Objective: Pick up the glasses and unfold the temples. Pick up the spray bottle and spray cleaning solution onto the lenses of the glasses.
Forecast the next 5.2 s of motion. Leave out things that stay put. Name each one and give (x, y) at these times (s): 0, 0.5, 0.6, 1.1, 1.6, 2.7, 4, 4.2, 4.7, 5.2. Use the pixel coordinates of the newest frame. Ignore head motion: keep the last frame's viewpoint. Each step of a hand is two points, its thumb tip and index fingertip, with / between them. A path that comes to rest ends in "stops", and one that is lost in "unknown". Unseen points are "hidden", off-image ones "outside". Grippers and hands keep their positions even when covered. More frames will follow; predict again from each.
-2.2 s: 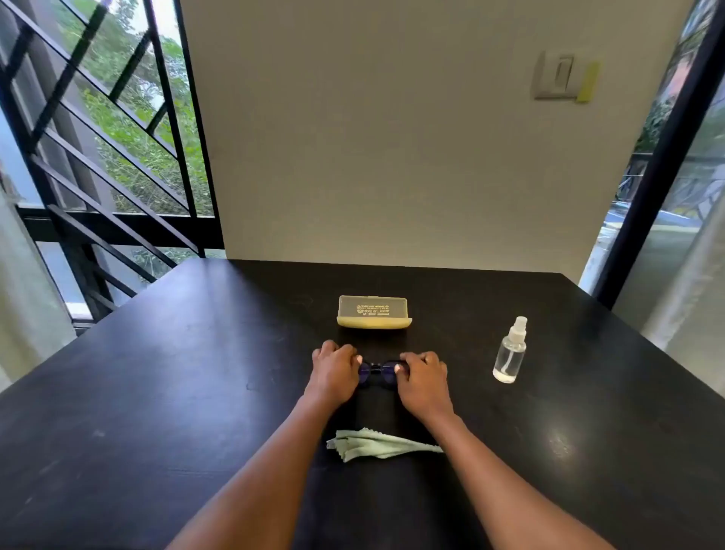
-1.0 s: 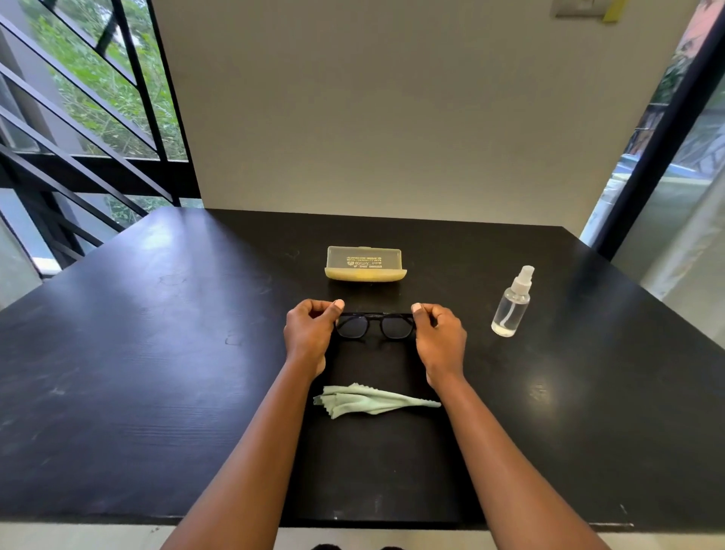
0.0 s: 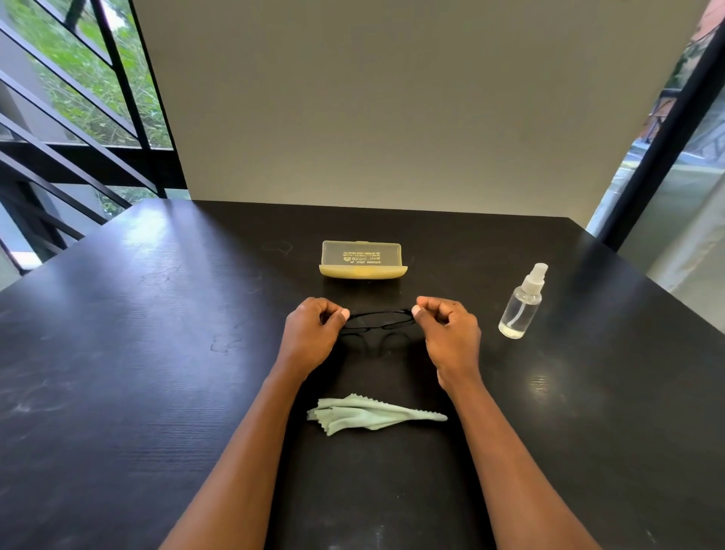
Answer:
black-framed glasses: (378, 321) (374, 313) (374, 313) (377, 314) (384, 315) (380, 318) (395, 290) (400, 285) (397, 276) (388, 281)
left hand: (344, 308)/(344, 315) (336, 300)/(340, 302) (335, 300)/(341, 301) (342, 300)/(343, 298) (352, 304)/(352, 303) (330, 285)/(332, 290) (343, 288)/(350, 267) (344, 286)/(347, 259) (339, 279)/(348, 267) (330, 283)/(340, 269)
right hand: (417, 306)/(418, 297) (408, 311)/(407, 298) (408, 309)/(406, 298) (416, 307)/(411, 297) (432, 296)/(429, 292) (427, 293)/(428, 289) (452, 275)/(439, 266) (452, 277)/(444, 263) (461, 282)/(458, 270) (487, 296)/(544, 273)

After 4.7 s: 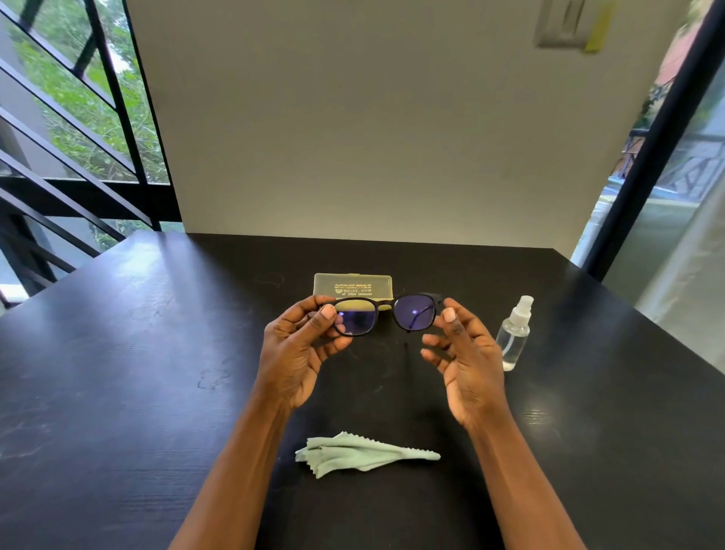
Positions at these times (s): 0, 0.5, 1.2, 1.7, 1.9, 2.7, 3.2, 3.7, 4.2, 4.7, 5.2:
black-framed glasses: (385, 311) (377, 316) (382, 306) (388, 304) (395, 307) (399, 304) (402, 303) (399, 304) (394, 300) (392, 296) (386, 296)
small clear spray bottle: (513, 336) (513, 336) (446, 349) (439, 374) (427, 381) (378, 364) (380, 364) (449, 360) (463, 355) (507, 352) (505, 352)
left hand: (328, 315)/(337, 303) (320, 318)/(330, 305) (328, 308)/(334, 298) (335, 303)/(340, 294) (340, 306)/(345, 297) (340, 304)/(346, 296) (342, 303)/(349, 296) (338, 301)/(345, 292) (335, 298)/(344, 290) (333, 295)/(340, 287) (326, 295)/(333, 288)
right hand: (448, 316)/(445, 304) (475, 329)/(529, 306) (437, 338)/(473, 291) (408, 358)/(433, 298) (399, 365)/(417, 304) (358, 354)/(368, 302) (360, 352)/(371, 302) (421, 342)/(446, 296) (439, 339)/(468, 292) (488, 356)/(512, 307) (483, 359)/(508, 309)

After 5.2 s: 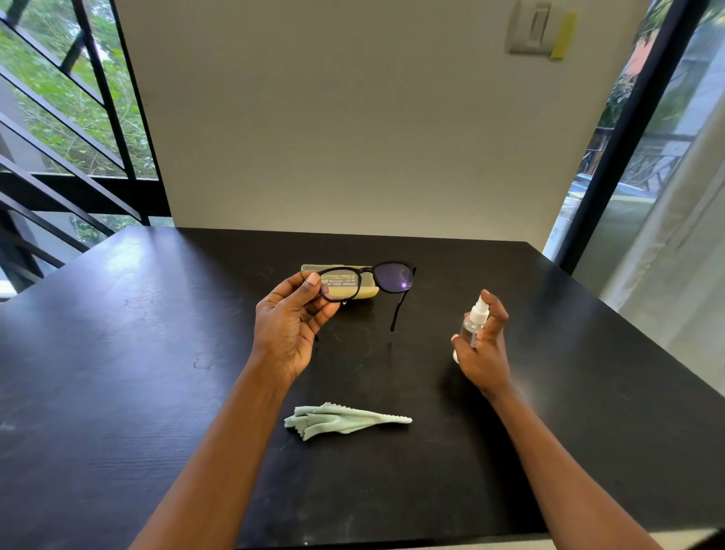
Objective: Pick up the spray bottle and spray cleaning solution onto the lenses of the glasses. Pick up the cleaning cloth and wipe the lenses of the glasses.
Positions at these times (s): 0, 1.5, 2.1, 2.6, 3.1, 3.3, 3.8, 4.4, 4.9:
black-framed glasses: (367, 279) (365, 284) (368, 284) (377, 285) (373, 288) (373, 289) (367, 290) (354, 292) (355, 298)
pale green cleaning cloth: (339, 421) (325, 418) (387, 345) (357, 318) (362, 319) (360, 309) (347, 325) (338, 328) (324, 341)
left hand: (314, 279)/(320, 272) (310, 284)/(317, 276) (317, 284)/(324, 275) (327, 288)/(334, 281) (320, 289)/(328, 282) (321, 291)/(328, 283) (319, 294)/(326, 285) (303, 300)/(311, 288) (303, 304)/(312, 292)
right hand: (457, 338)/(478, 292) (330, 399)/(330, 400) (383, 293)/(378, 297) (349, 302)/(347, 286) (369, 332)/(362, 299) (367, 321)/(359, 291) (351, 310)/(353, 290) (354, 338)/(347, 298) (346, 349)/(329, 308)

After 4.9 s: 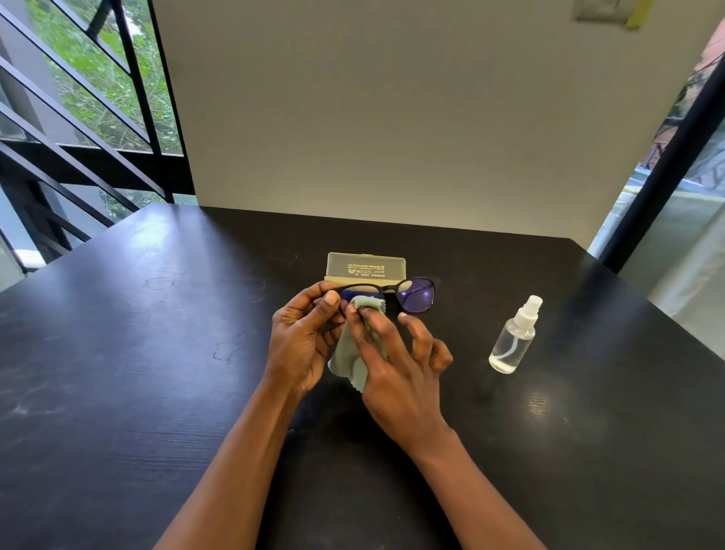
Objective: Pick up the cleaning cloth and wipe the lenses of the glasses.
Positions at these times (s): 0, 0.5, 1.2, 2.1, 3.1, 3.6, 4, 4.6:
black-framed glasses: (390, 295) (400, 296) (412, 301) (407, 300) (389, 289) (390, 297) (393, 298) (387, 296)
pale green cleaning cloth: (355, 342) (368, 326) (373, 328) (363, 336) (363, 349) (404, 321) (442, 314) (411, 344)
left hand: (332, 298)/(342, 285) (341, 300)/(351, 287) (349, 303)/(359, 290) (345, 303)/(355, 289) (330, 298)/(340, 284) (334, 298)/(344, 285) (338, 300)/(343, 285) (330, 297)/(338, 284)
right hand: (376, 351)/(359, 305) (388, 343)/(375, 290) (394, 334)/(382, 289) (391, 338)/(369, 297) (399, 332)/(372, 300) (433, 324)/(432, 280) (431, 323)/(440, 281) (428, 316)/(428, 292)

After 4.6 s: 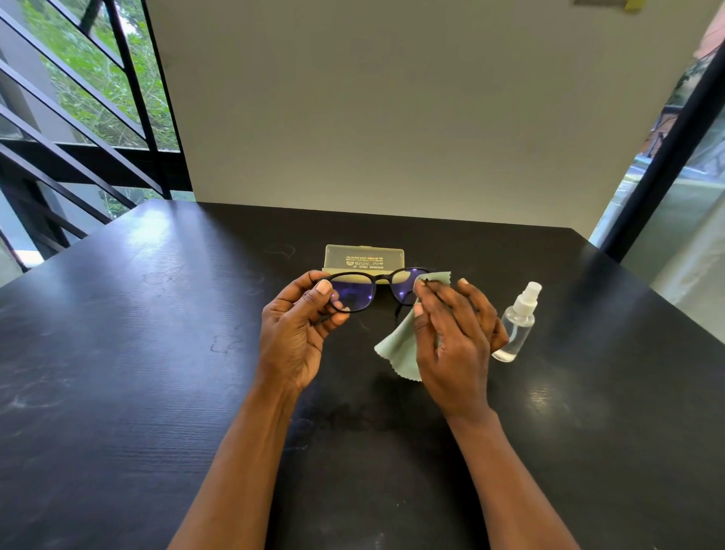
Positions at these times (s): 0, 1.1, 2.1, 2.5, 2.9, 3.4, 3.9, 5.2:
black-framed glasses: (383, 286) (384, 288) (374, 279) (376, 283) (374, 282) (372, 278) (370, 289) (390, 313)
pale green cleaning cloth: (408, 335) (422, 280) (408, 287) (430, 278) (408, 327) (400, 402) (404, 397) (404, 397)
left hand: (325, 288)/(333, 275) (326, 291)/(335, 276) (314, 286)/(320, 271) (316, 289)/(323, 273) (315, 285)/(324, 272) (313, 286)/(320, 271) (311, 297)/(317, 280) (321, 290)/(332, 279)
right hand: (425, 306)/(425, 282) (399, 307)/(406, 269) (394, 316)/(399, 282) (405, 304)/(416, 269) (415, 312)/(412, 286) (384, 365)/(379, 377) (408, 340)/(406, 333) (447, 235)/(443, 230)

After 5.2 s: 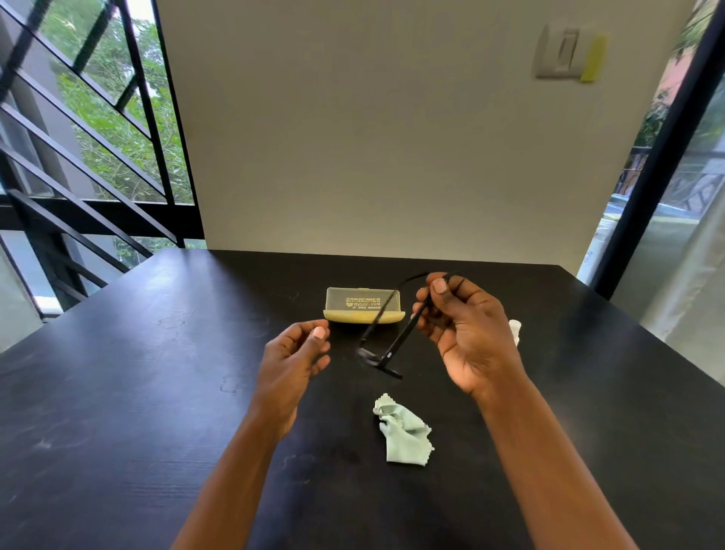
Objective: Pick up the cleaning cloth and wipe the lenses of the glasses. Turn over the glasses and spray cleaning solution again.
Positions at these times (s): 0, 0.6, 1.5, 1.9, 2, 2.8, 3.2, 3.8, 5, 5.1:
black-framed glasses: (383, 352) (407, 341) (384, 344) (375, 334) (376, 339) (389, 342) (389, 339) (385, 340) (383, 346) (383, 346)
small clear spray bottle: (514, 335) (514, 335) (500, 352) (457, 374) (438, 378) (398, 375) (438, 366) (490, 346) (485, 354) (485, 354)
pale green cleaning cloth: (403, 432) (403, 432) (403, 432) (403, 432) (403, 432) (403, 432) (403, 432) (403, 432) (385, 428) (384, 427)
left hand: (322, 331)/(332, 321) (374, 351)/(370, 327) (334, 333)/(328, 321) (331, 335)/(326, 323) (332, 338)/(326, 324) (345, 347)/(340, 326) (342, 343)/(337, 325) stops
right hand: (430, 282)/(426, 278) (377, 300)/(373, 301) (476, 357)/(517, 321) (439, 369)/(469, 315) (420, 374)/(436, 318) (387, 379)/(386, 329) (425, 369)/(428, 325) (473, 353)/(497, 312) (353, 403)/(380, 405) (357, 403)/(379, 401)

